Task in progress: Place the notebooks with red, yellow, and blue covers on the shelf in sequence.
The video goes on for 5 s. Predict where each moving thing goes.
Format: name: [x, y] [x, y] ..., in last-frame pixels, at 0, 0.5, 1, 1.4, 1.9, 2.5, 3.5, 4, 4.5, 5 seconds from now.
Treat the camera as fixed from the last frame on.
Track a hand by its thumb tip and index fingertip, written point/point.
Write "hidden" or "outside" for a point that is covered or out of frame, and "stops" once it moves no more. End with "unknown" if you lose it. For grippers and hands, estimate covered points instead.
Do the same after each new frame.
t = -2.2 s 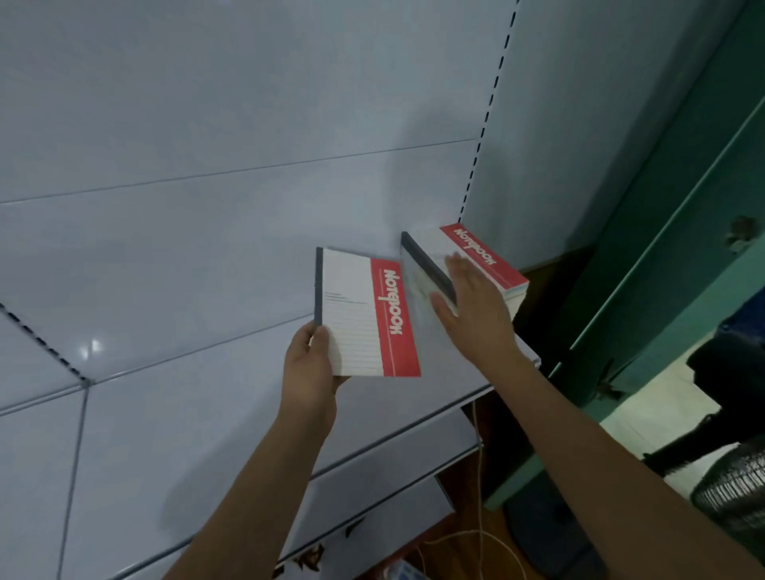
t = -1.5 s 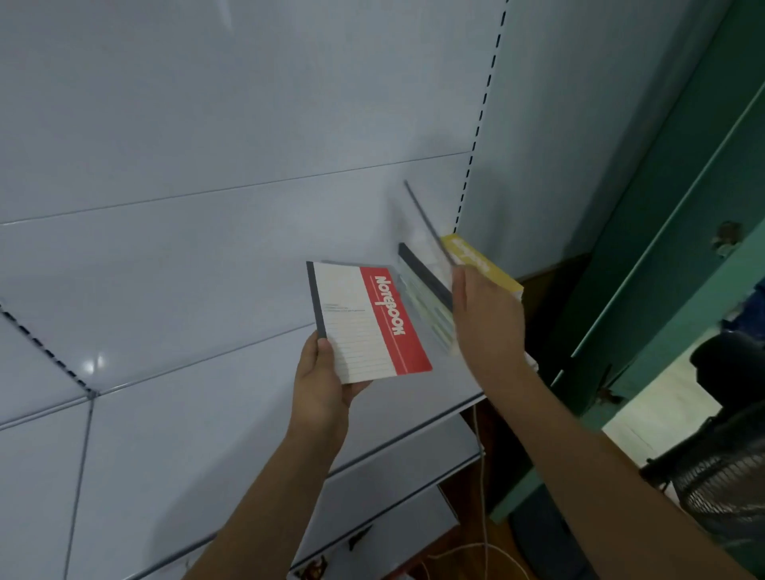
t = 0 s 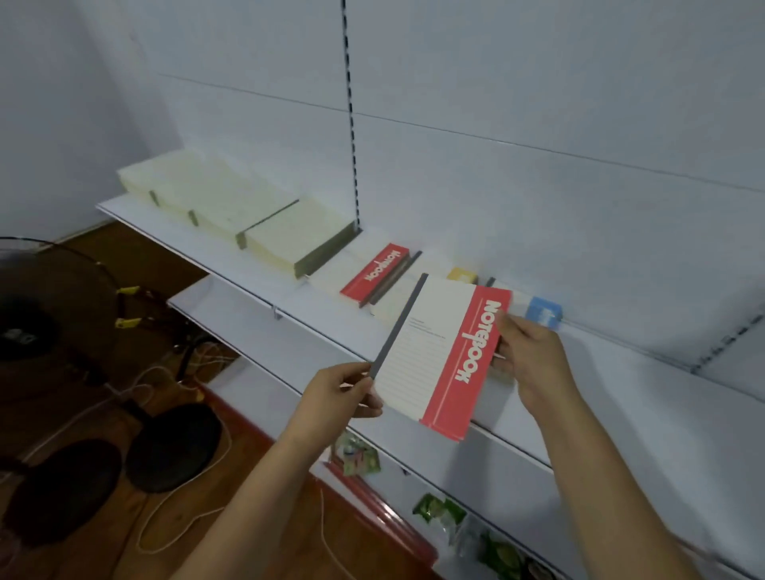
red and white notebook: [440, 353] [358, 266] stops
left hand: [368, 381]/[383, 369] [303, 282]/[310, 272] [317, 286]/[328, 249] [378, 278]/[392, 235] outside outside outside outside outside outside
right hand: [495, 315]/[481, 321] [386, 247]/[381, 246] [361, 240]/[362, 240] [416, 213]/[444, 215] outside unknown

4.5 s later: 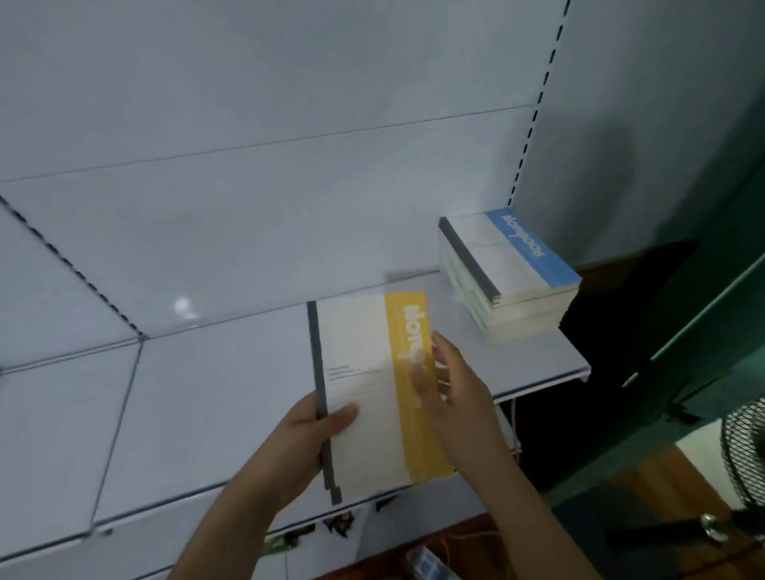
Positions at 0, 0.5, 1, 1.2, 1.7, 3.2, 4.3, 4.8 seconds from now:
yellow and white notebook: [378, 392] [126, 471] outside outside outside hidden hidden hidden
blue and white notebook: [508, 254] [508, 254] [508, 254] [508, 254] [508, 254] [508, 254] [477, 249] [353, 315]
left hand: [356, 405]/[364, 389] [64, 543]/[100, 532] outside outside outside outside [433, 322]/[432, 303] [347, 316]/[353, 304]
right hand: [412, 363]/[422, 334] [187, 412]/[168, 417] outside outside outside [324, 511]/[417, 416] [478, 299]/[481, 295] [474, 290]/[501, 279]

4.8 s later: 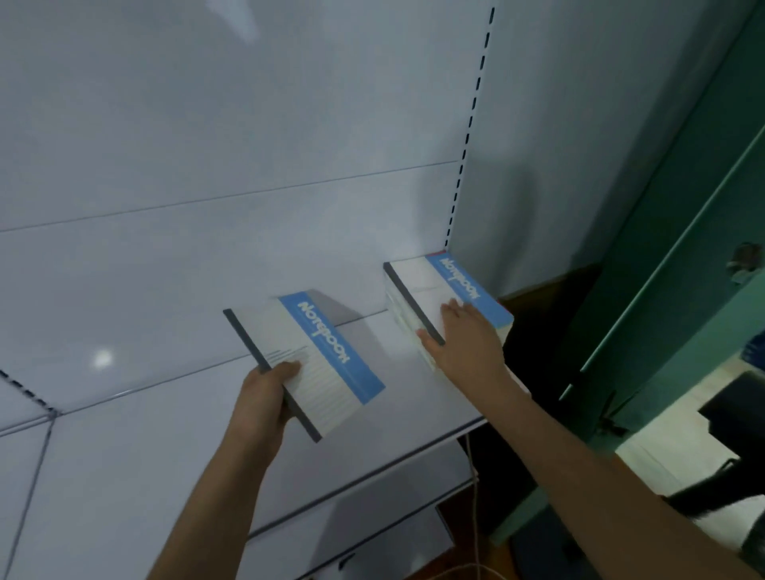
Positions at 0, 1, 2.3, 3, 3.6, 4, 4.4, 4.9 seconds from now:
blue and white notebook: [445, 293] [273, 496] outside outside stops
red and white notebook: hidden [445, 290] [445, 290] [445, 290] [445, 290] [445, 290] [445, 290] [388, 301]
left hand: [298, 367]/[304, 354] [222, 495]/[243, 486] outside outside outside outside/[247, 542] [423, 490]/[399, 421] [392, 353]/[393, 351]
right hand: [422, 329]/[446, 316] [302, 440]/[291, 433] outside outside outside [319, 418]/[373, 362] [427, 342]/[451, 302] [429, 392]/[428, 348]

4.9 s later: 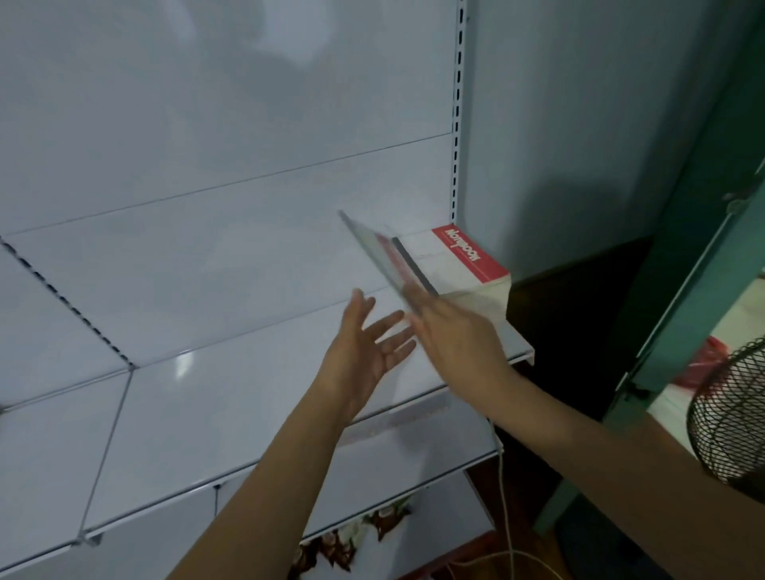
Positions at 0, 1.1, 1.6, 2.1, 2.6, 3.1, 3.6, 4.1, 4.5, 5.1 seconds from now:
red and white notebook: [382, 261] [313, 381] hidden hidden hidden hidden hidden hidden hidden hidden
red and white notebook: [452, 259] [340, 342] [146, 466] outside outside outside outside outside stops
left hand: [370, 291]/[382, 299] [275, 350]/[318, 344] [97, 490]/[115, 475] outside outside outside outside outside outside [172, 494]/[200, 422]
right hand: [415, 334]/[410, 293] [371, 379]/[367, 371] [160, 388]/[164, 385] outside outside outside outside outside outside [258, 324]/[308, 287]

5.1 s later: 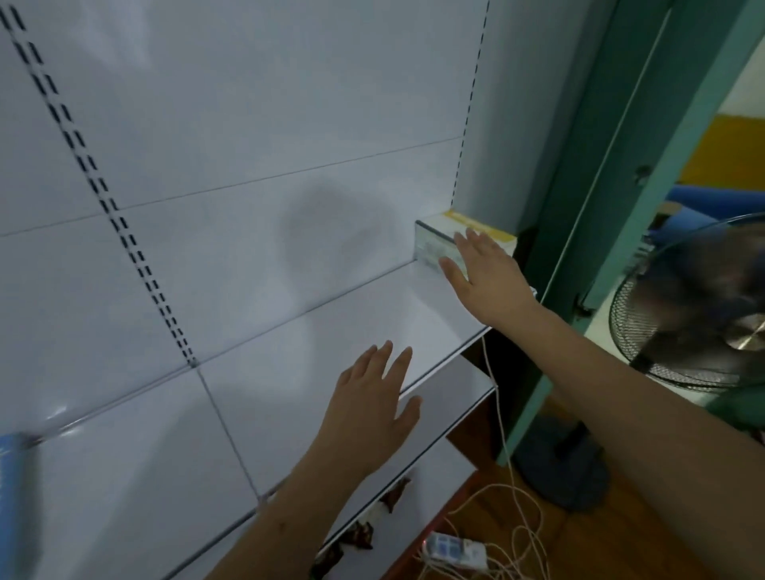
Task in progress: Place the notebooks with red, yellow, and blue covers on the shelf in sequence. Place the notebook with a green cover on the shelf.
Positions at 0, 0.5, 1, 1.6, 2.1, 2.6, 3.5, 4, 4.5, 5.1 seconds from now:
yellow and white notebook: [464, 233] [464, 233] [410, 273] hidden hidden hidden hidden hidden hidden hidden
yellow and white notebook: hidden hidden [480, 214] [418, 242] [392, 281] [226, 391] outside outside outside outside
left hand: [419, 391]/[408, 342] [455, 307]/[451, 279] [409, 263]/[409, 253] [399, 250]/[405, 251] [373, 290]/[365, 288] [200, 475]/[191, 450] outside outside outside outside/[37, 524]
right hand: [445, 259]/[458, 234] [462, 249]/[475, 230] [454, 249]/[448, 249] [428, 285]/[425, 283] [388, 255]/[391, 266] [239, 341]/[231, 356] outside outside outside [45, 430]/[115, 368]

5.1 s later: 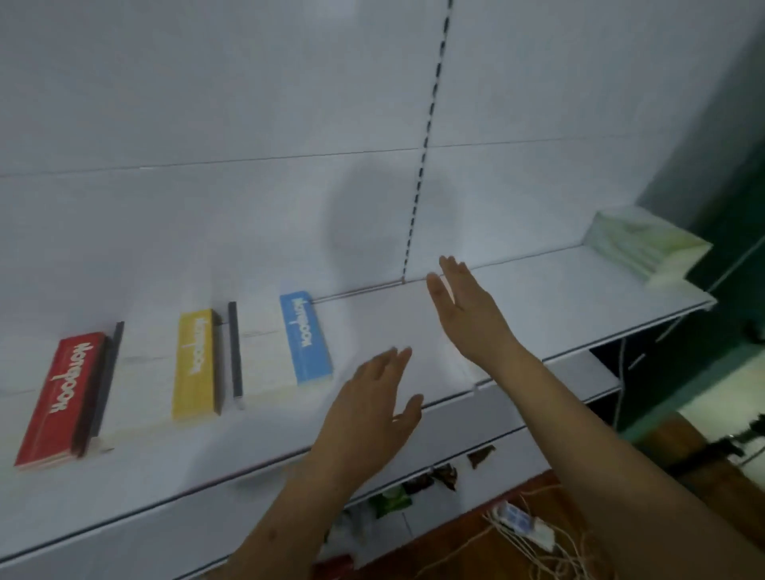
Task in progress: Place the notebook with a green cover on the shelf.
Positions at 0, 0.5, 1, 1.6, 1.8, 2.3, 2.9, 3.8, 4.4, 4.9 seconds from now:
green illustrated notebook: [651, 232] [651, 232] [651, 232] [654, 231] [631, 229] [601, 271] hidden hidden hidden hidden
green illustrated notebook: hidden hidden hidden hidden [692, 221] [692, 221] [677, 253] [537, 306] [388, 321] [382, 322]
left hand: [421, 388]/[406, 335] [666, 362]/[644, 326] [681, 312]/[665, 287] [639, 281]/[628, 265] [640, 237]/[633, 246] [611, 251]/[609, 252] [667, 252]/[656, 256] [555, 333]/[505, 313] [395, 361]/[355, 322] [394, 361]/[353, 317]
right hand: [429, 278]/[443, 255] [708, 261]/[708, 239] [685, 247]/[699, 227] [658, 242]/[669, 248] [667, 265]/[666, 260] [654, 251]/[666, 234] [709, 280]/[674, 272] [545, 278]/[534, 275] [392, 294]/[387, 297] [389, 291]/[385, 296]

